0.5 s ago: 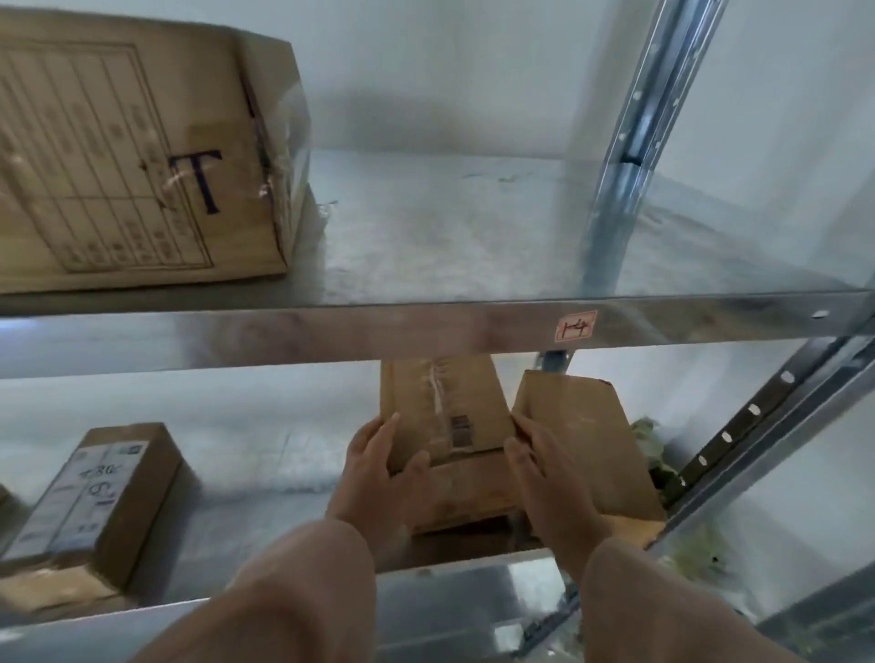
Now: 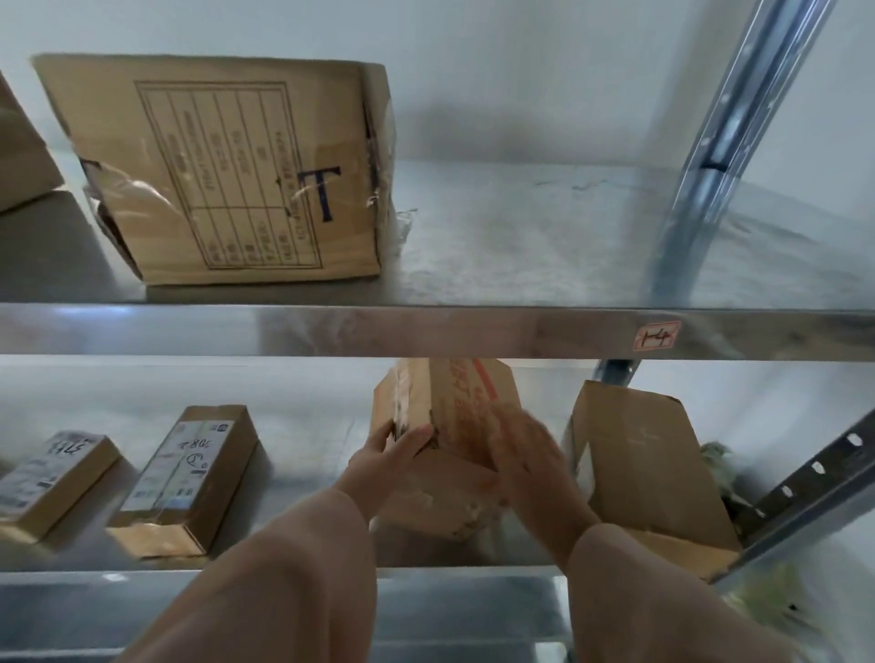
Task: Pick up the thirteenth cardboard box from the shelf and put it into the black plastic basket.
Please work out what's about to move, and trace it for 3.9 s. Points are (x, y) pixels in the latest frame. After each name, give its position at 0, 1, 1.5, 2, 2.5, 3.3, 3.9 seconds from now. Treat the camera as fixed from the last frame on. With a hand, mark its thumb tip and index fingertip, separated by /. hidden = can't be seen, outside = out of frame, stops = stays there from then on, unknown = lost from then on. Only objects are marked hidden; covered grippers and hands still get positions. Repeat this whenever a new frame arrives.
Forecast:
cardboard box with white label and red print: (442, 444) (384, 448) (364, 447) (354, 450) stops
cardboard box with yellow sticky note: (649, 472) (649, 472) (649, 472) (634, 471) (574, 469) (596, 458) (497, 525)
left hand: (429, 422)/(410, 415) (315, 434)/(324, 426) (325, 443)/(314, 412) (543, 465)/(531, 409) (571, 489)/(542, 441) (613, 504)/(552, 465) (518, 656)/(456, 531)
right hand: (489, 423)/(479, 411) (437, 462)/(450, 453) (420, 464)/(435, 429) (648, 499)/(673, 472) (602, 519)/(624, 476) (649, 507)/(628, 487) outside/(547, 595)

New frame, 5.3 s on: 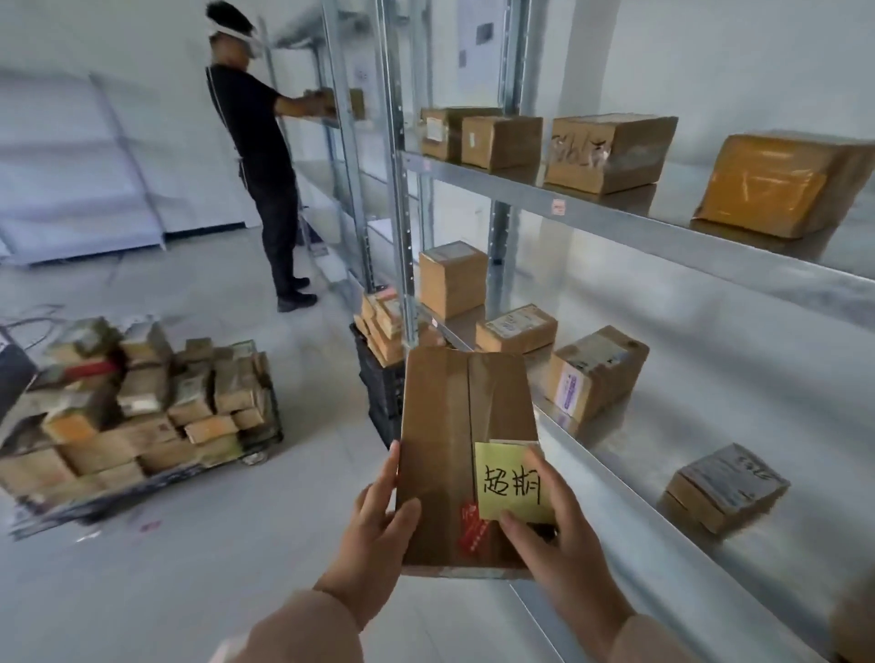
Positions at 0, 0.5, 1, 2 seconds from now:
cardboard box with yellow sticky note: (469, 458) (322, 339) (296, 286) (361, 254)
left hand: (410, 491)/(400, 441) (308, 387)/(301, 347) (287, 323)/(285, 295) (349, 277)/(356, 257)
right hand: (497, 518)/(520, 454) (351, 380)/(371, 340) (317, 322)/(337, 295) (367, 261)/(384, 262)

